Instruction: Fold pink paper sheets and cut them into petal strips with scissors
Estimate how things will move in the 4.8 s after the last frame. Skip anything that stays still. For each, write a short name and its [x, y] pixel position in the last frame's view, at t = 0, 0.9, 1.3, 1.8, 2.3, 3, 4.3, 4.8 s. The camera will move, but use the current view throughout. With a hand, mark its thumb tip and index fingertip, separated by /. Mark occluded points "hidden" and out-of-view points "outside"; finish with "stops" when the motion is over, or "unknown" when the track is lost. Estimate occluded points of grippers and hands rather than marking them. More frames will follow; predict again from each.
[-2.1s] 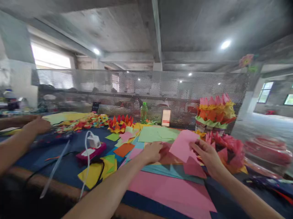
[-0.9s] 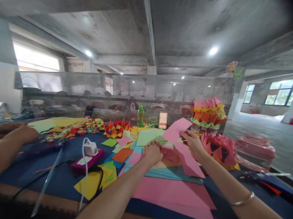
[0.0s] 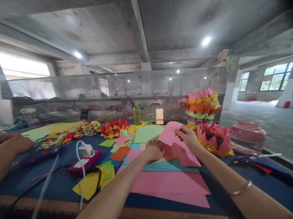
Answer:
long pink paper sheet: [171, 133] [171, 133] [171, 134] [172, 132] [169, 129] [167, 133] [166, 137] [168, 130]
small pink paper piece: [168, 151] [168, 151] [168, 150] [154, 132] [163, 140] [163, 142] stops
left hand: [164, 150]/[166, 143] [166, 153]/[164, 147] [166, 154]/[167, 147] [155, 133]/[153, 136] [162, 138]/[159, 139] [164, 140]/[163, 139] stops
right hand: [176, 130]/[178, 134] [176, 131]/[178, 134] [176, 130]/[179, 134] [177, 131]/[178, 134] [173, 133]/[173, 135] [171, 136]/[170, 136] [171, 135]/[173, 140] [171, 135]/[172, 140]

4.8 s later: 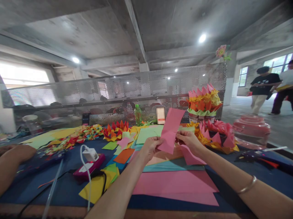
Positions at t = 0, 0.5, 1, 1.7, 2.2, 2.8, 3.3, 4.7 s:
long pink paper sheet: [171, 130] [170, 129] [170, 130] [171, 130] [169, 133] [168, 136] [167, 134] [162, 131]
right hand: [174, 134]/[176, 139] [174, 134]/[175, 138] [176, 129]/[176, 137] [172, 134]/[175, 140] [172, 134]/[174, 139] [171, 135]/[175, 140] [170, 137]/[173, 143] [186, 149]/[190, 147]

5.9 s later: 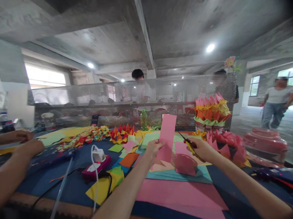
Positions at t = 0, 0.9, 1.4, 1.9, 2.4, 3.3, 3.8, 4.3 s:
long pink paper sheet: [166, 137] [171, 141] stops
yellow-handled scissors: [190, 147] [193, 154] stops
left hand: [168, 142]/[166, 143] [171, 145]/[170, 144] stops
right hand: [187, 146]/[185, 145] [187, 156]/[187, 158] [186, 159]/[186, 159] [186, 158]/[186, 160] [186, 157]/[186, 160] [184, 157]/[187, 160] [185, 160]/[188, 161] [185, 159]/[190, 161]

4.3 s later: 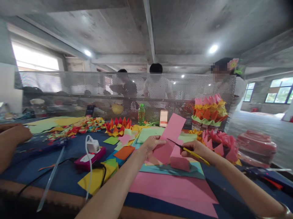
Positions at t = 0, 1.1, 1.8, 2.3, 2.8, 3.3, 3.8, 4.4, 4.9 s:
long pink paper sheet: [169, 138] [165, 151] [165, 153] [165, 155] [165, 157] [165, 157] [165, 158] stops
yellow-handled scissors: [188, 151] [188, 154] [187, 154] [186, 154] [186, 156] stops
left hand: [169, 143]/[168, 141] [170, 146]/[170, 143] [170, 146]/[170, 144] [169, 146]/[169, 144] [170, 149]/[172, 147] [170, 150]/[172, 146] [170, 149]/[170, 147] [170, 149]/[169, 147] [171, 151]/[172, 148]
right hand: [181, 155]/[185, 157] [180, 153]/[183, 158] [178, 155]/[185, 159] [178, 157]/[185, 159] [178, 157]/[184, 159] stops

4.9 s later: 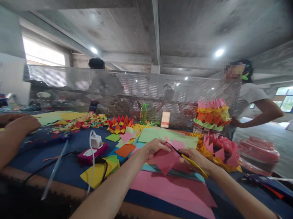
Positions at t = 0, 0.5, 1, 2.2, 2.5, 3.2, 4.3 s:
long pink paper sheet: [166, 160] [166, 160] [166, 160] [151, 151] [152, 151] [156, 147] [162, 143]
yellow-handled scissors: [187, 159] [187, 158] [187, 157] [190, 154] [195, 159] [205, 160] [205, 160]
left hand: [172, 152]/[173, 149] [172, 152]/[171, 149] [172, 152]/[171, 149] [158, 142]/[155, 140] [160, 144]/[158, 142] unknown
right hand: [177, 160]/[183, 162] [176, 160]/[183, 163] [174, 159]/[184, 163] [187, 153]/[191, 154] [188, 150]/[187, 150] [168, 145]/[171, 151] [168, 145]/[169, 151]

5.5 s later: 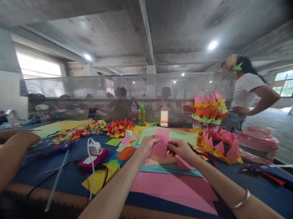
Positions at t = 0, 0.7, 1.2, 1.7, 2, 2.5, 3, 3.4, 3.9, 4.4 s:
left hand: [164, 138]/[162, 139] [164, 139]/[162, 139] [162, 137]/[159, 131] unknown
right hand: [166, 145]/[168, 151] [165, 143]/[168, 151] [167, 142]/[168, 149] [167, 143]/[168, 149] [167, 143]/[169, 149] [166, 143]/[169, 150] [161, 154]/[167, 151] [161, 153]/[162, 149] [161, 152]/[165, 152] [169, 138]/[171, 140]

